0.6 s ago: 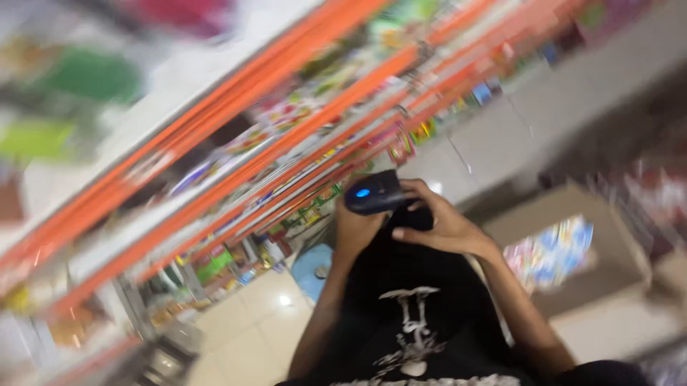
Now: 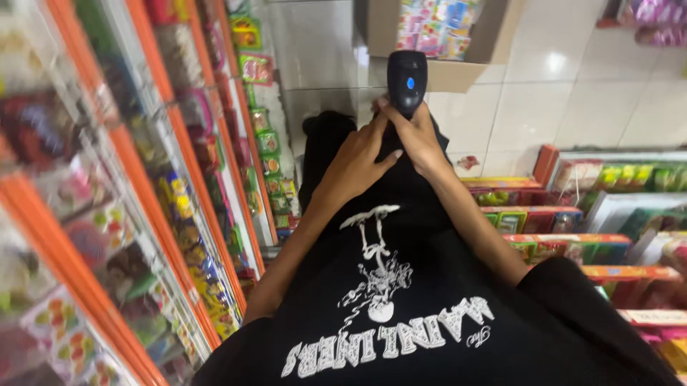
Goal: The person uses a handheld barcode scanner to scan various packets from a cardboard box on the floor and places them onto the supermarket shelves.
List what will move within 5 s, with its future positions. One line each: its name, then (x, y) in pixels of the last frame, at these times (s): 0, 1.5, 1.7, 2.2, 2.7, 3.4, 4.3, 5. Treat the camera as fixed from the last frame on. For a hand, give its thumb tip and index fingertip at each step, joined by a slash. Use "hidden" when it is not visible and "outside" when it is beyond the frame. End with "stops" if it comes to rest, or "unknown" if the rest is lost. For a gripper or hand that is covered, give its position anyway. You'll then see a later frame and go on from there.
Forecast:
black handheld barcode scanner: (408, 80) (560, 47) (610, 12) (527, 47) (403, 49) (237, 242) (255, 270) (269, 234)
pink and white packet: hidden (491, 19) (539, 30) (478, 111) (350, 94) (207, 252) (179, 291) (242, 261)
left hand: (397, 154)/(382, 110) (486, 15)/(490, 10) (543, 35)/(539, 22) (490, 117)/(472, 61) (275, 216)/(276, 168) (238, 255)/(200, 255) (216, 286)/(164, 295) (269, 283)/(231, 258)
right hand: (381, 105)/(378, 107) (538, 50)/(536, 46) (561, 34)/(569, 21) (500, 88)/(503, 71) (383, 108)/(396, 83) (244, 266)/(239, 253) (263, 288)/(263, 274) (269, 260)/(275, 247)

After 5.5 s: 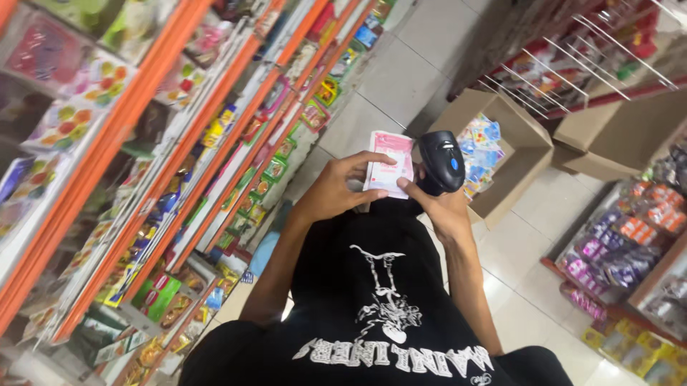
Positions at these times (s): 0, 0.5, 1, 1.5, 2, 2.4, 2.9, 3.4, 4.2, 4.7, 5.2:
black handheld barcode scanner: (440, 162) (542, 171) (617, 197) (574, 199) (412, 174) (270, 147) (163, 102) (139, 107) (144, 110) (325, 115) (471, 168)
pink and white packet: (390, 164) (484, 188) (564, 199) (543, 205) (374, 206) (183, 187) (58, 90) (64, 71) (65, 54) hidden hidden
left hand: (384, 196)/(393, 162) (475, 218)/(486, 192) (561, 216)/(540, 178) (551, 220)/(552, 197) (385, 235)/(373, 213) (188, 216)/(165, 209) (67, 123)/(23, 94) (59, 78)/(32, 63) (54, 64)/(29, 43) (277, 108)/(270, 93) (471, 191)/(466, 181)
right hand: (400, 185)/(418, 176) (493, 194)/(515, 187) (573, 214)/(591, 208) (542, 215)/(550, 208) (399, 204)/(397, 188) (247, 191)/(242, 171) (168, 120)/(119, 58) (155, 119)/(81, 65) (156, 127)/(102, 79) (298, 133)/(296, 125) (451, 187)/(474, 171)

